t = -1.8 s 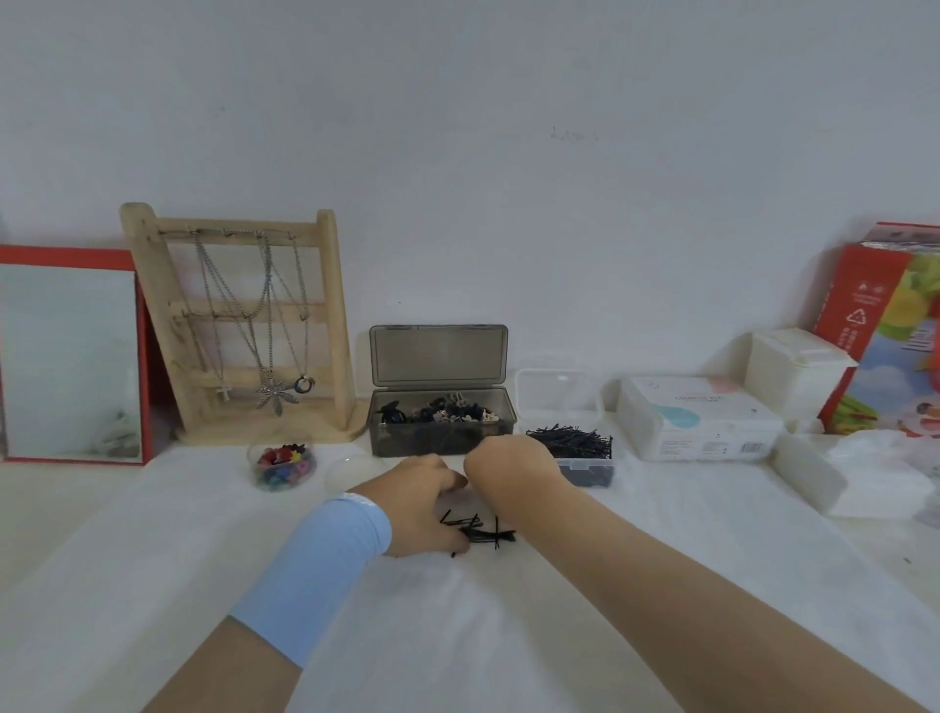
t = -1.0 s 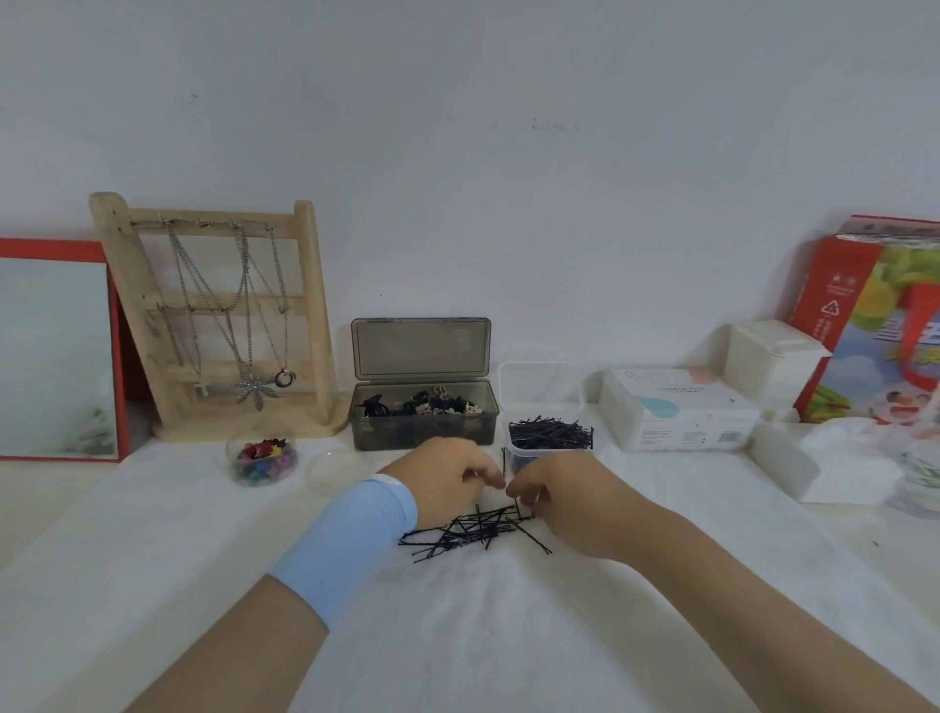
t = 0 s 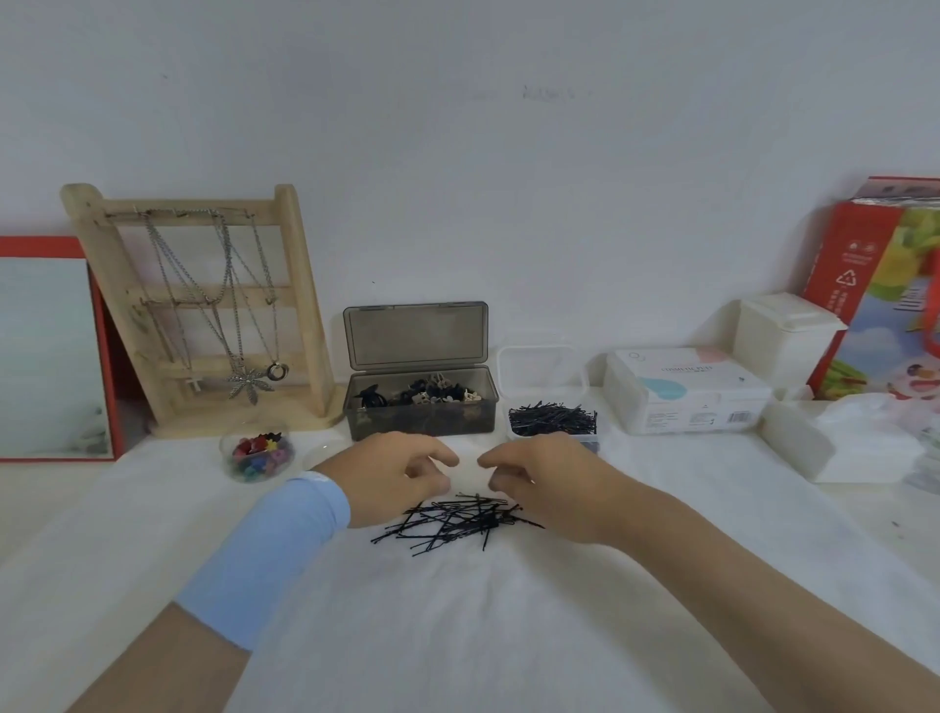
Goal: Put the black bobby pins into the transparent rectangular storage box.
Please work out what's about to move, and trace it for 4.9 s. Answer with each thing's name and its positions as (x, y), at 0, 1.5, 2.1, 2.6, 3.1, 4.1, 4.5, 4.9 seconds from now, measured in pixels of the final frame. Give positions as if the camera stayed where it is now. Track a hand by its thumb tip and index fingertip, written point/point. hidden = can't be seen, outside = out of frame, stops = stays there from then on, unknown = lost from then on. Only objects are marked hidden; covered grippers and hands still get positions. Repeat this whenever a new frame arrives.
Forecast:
bunch of black bobby pins: (455, 520) (440, 512) (448, 512) (440, 511) (437, 513) (449, 508) stops
left hand: (455, 487)/(462, 462) (421, 535)/(438, 459) (428, 532)/(446, 460) (380, 518)/(390, 473) (428, 532)/(444, 478) (404, 504)/(430, 459) (436, 506)/(457, 457) (462, 526)/(459, 492)
right hand: (492, 475)/(474, 454) (477, 517)/(462, 495) (476, 532)/(468, 474) (475, 525)/(496, 509) (461, 523)/(438, 488) (470, 528)/(476, 511) (466, 531)/(476, 515) (460, 520)/(450, 511)

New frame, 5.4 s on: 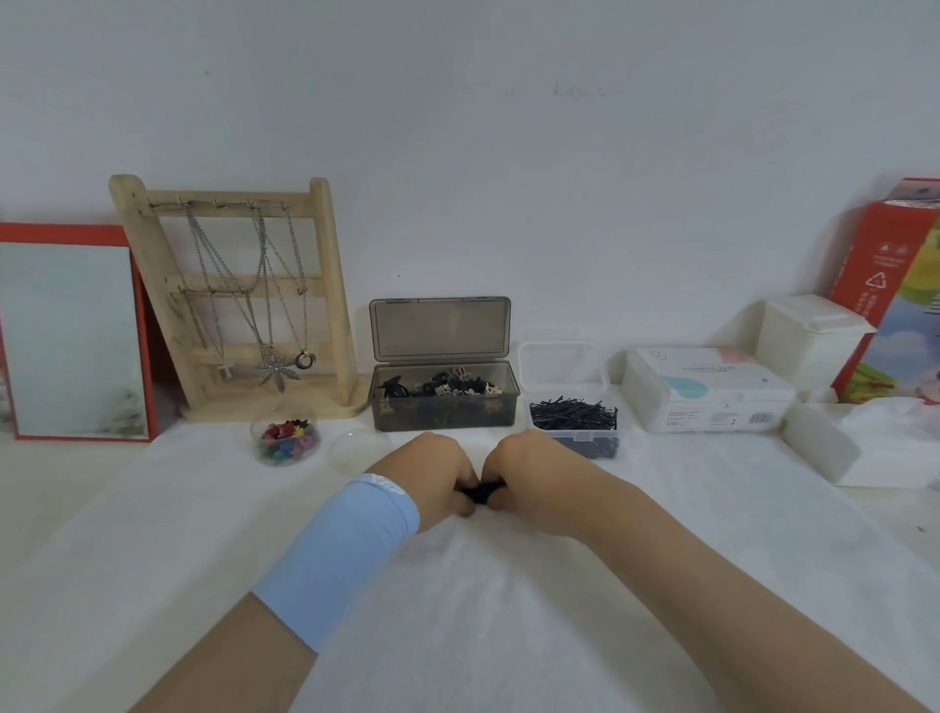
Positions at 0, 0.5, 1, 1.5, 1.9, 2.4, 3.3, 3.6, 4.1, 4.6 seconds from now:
bunch of black bobby pins: (480, 490) (502, 469) (560, 389) hidden hidden hidden hidden hidden hidden hidden
left hand: (472, 504)/(482, 494) (499, 479)/(510, 473) (542, 393)/(547, 394) (570, 424)/(570, 369) (585, 418)/(581, 371) (531, 333)/(539, 304) (522, 406)/(520, 423) (561, 399)/(560, 376) (576, 433)/(554, 424) (564, 402)/(563, 394)
right hand: (492, 490)/(491, 490) (518, 474)/(516, 473) (579, 396)/(581, 401) (614, 407)/(599, 397) (619, 353)/(605, 350) (619, 344)/(602, 319) (598, 391)/(585, 384) (590, 420)/(578, 400) (585, 440)/(581, 408) (579, 406)/(571, 397)

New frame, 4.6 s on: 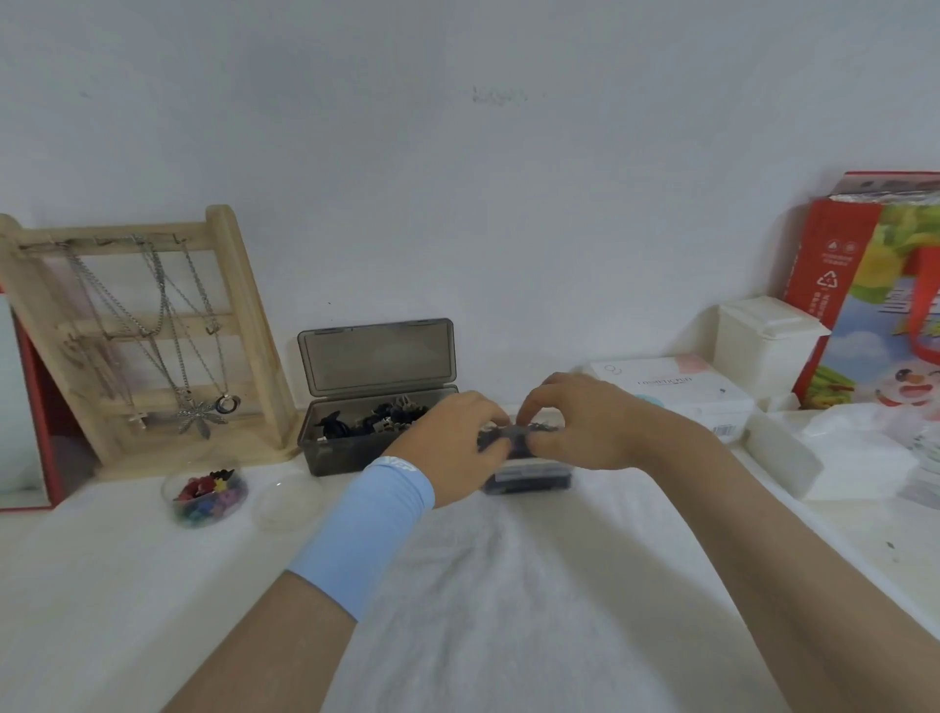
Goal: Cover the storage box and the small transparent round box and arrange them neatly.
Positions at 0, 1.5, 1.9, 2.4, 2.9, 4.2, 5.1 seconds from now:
transparent rectangular storage box: (526, 460) (545, 438) (510, 456) (479, 409) (448, 419) stops
dark gray hinged box: (374, 431) (359, 433) (371, 428) (368, 413) (335, 416) stops
small round box of colorful clips: (204, 494) (204, 494) (204, 494) (204, 494) hidden (351, 460) (398, 486)
transparent round lid: (288, 504) (288, 504) (288, 504) (288, 504) (288, 504) (396, 435) (397, 462)
left hand: (507, 436)/(509, 425) (347, 435)/(363, 413) (401, 445)/(418, 397) (378, 425)/(400, 387) (298, 429)/(307, 418) (376, 483)/(346, 405) (382, 457)/(388, 441)
right hand: (522, 440)/(516, 429) (422, 435)/(415, 417) (527, 494)/(500, 419) (495, 433)/(478, 383) (374, 425)/(363, 419) (371, 452)/(388, 403) (382, 490)/(386, 431)

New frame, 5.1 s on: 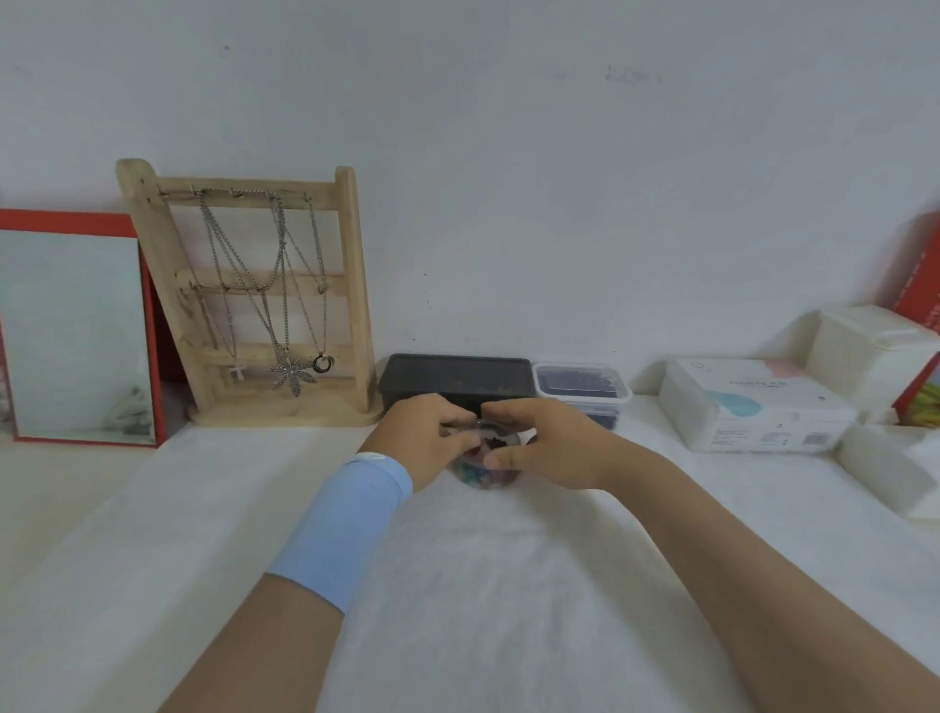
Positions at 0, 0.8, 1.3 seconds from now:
small round box of colorful clips: (485, 459) (522, 406) (565, 372)
transparent round lid: (488, 435) (525, 390) (566, 353)
left hand: (475, 429)/(479, 414) (494, 397)/(496, 377) (550, 361)/(545, 343)
right hand: (480, 460)/(477, 404) (511, 418)/(517, 377) (560, 366)/(572, 333)

